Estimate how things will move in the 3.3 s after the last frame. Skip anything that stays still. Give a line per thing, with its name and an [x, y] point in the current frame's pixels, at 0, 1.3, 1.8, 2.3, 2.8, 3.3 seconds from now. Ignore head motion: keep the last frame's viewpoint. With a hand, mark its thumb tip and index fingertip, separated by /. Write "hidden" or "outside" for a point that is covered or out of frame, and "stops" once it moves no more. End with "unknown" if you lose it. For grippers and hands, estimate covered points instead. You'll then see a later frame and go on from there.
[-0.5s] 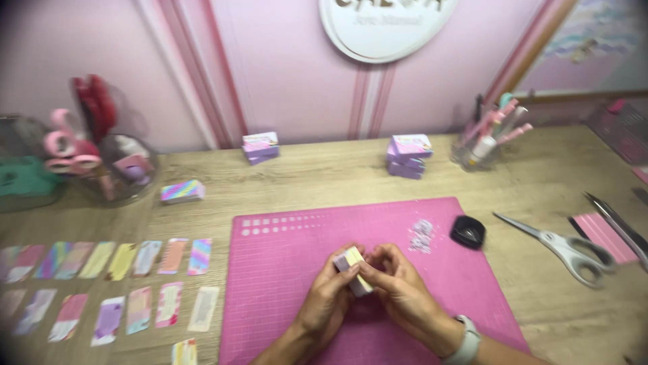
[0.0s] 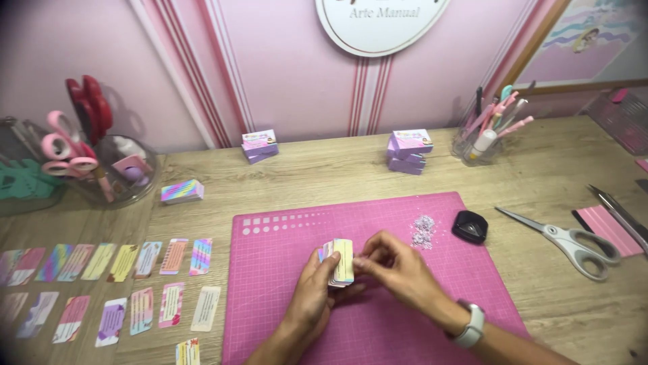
stack of colorful cards: [335, 264] [314, 250] [321, 254] [314, 251] [324, 256] [327, 258]
pale yellow pastel card: [344, 261] [362, 271] [364, 282] hidden hidden hidden
yellow card with brown corner designs: hidden [335, 255] [350, 265] [364, 276] [370, 291] hidden
light blue card: hidden hidden hidden [341, 263] [361, 268] [368, 279]
orange and pink card: hidden [320, 248] [328, 255] [323, 253] [334, 259] [349, 269]
left hand: [339, 255]/[343, 242] [331, 261]/[318, 232] [346, 265]/[331, 238] [338, 260]/[321, 237] [339, 256]/[329, 240] [348, 270]/[334, 234]
right hand: [354, 264]/[361, 256] [359, 263]/[357, 242] [352, 254]/[351, 233] [359, 265]/[354, 237] [358, 259]/[356, 240] [356, 251]/[355, 234]

